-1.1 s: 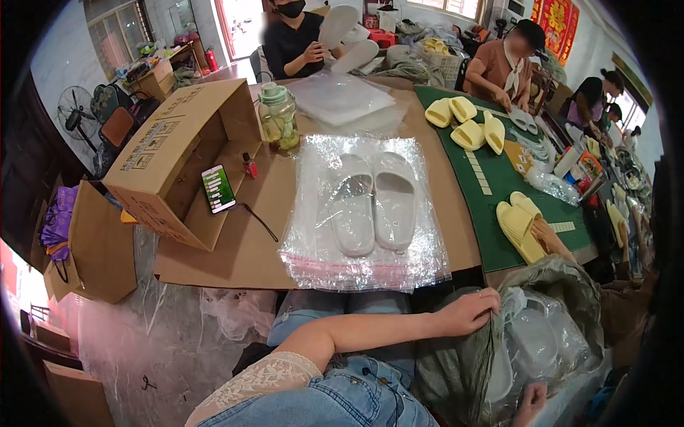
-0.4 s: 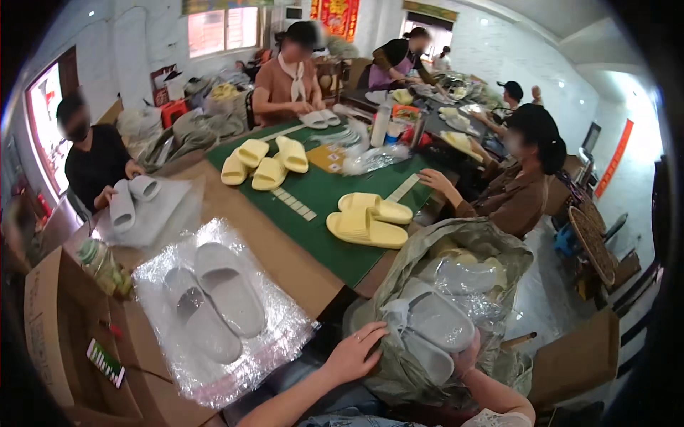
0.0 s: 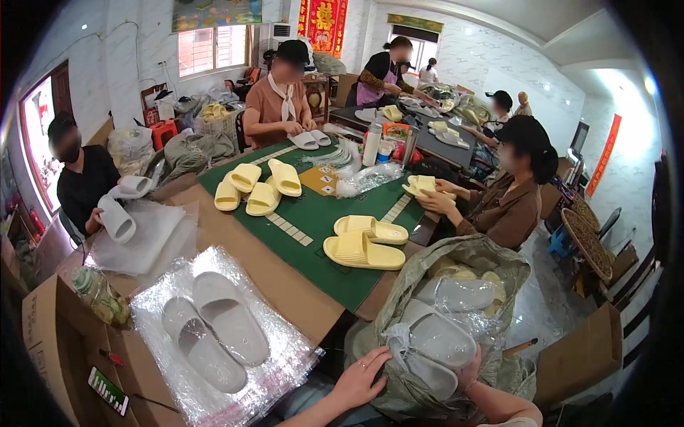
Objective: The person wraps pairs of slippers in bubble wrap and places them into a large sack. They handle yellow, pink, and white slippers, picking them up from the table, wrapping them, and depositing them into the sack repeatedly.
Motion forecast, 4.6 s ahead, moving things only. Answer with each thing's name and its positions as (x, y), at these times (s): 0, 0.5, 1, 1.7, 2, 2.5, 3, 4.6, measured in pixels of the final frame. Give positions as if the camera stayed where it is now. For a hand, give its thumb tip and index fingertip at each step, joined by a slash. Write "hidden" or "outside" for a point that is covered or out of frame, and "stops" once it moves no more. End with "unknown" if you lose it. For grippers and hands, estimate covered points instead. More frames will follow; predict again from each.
large green woven sack of slippers: (449, 320) (445, 321) (444, 321) (445, 329) (453, 331) (446, 333) (422, 335) (452, 328)
plastic-wrapped pair of white slippers: (436, 348) (434, 350) (438, 353) (450, 349) (467, 356) (476, 352) (445, 343) (414, 359)
left hand: (387, 378)/(390, 355) (383, 379)/(388, 356) (382, 382)/(389, 357) (368, 390)/(374, 368) (375, 391)/(382, 369) (368, 385)/(372, 366) (391, 396)/(376, 365) (363, 356)/(370, 349)
right hand: (445, 361)/(458, 347) (453, 355)/(458, 347) (445, 357)/(454, 351) (449, 355)/(460, 349) (453, 363)/(465, 356) (453, 362)/(465, 355) (438, 354)/(450, 346) (512, 386)/(503, 380)

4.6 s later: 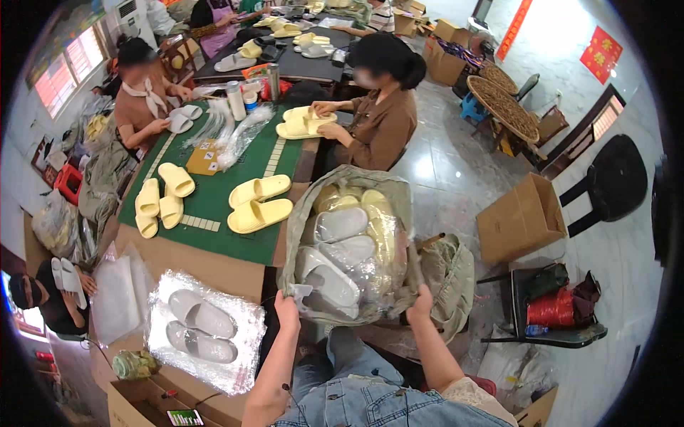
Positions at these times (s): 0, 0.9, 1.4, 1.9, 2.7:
plastic-wrapped pair of white slippers: (327, 284) (331, 275) (333, 273) (324, 263) (331, 277)
wooden stool: (419, 280) (419, 280) (417, 291) (410, 299) (473, 299)
crumpled green woven sack: (449, 280) (449, 280) (449, 280) (439, 289) (484, 268)
left hand: (291, 296)/(293, 288) (333, 306)/(321, 302) (331, 301)/(323, 294) (323, 294)/(313, 289) (333, 308)/(321, 303)
right hand: (421, 283)/(412, 278) (323, 324)/(325, 327) (414, 319)/(406, 326) (422, 345)/(414, 345) (416, 273)/(421, 267)

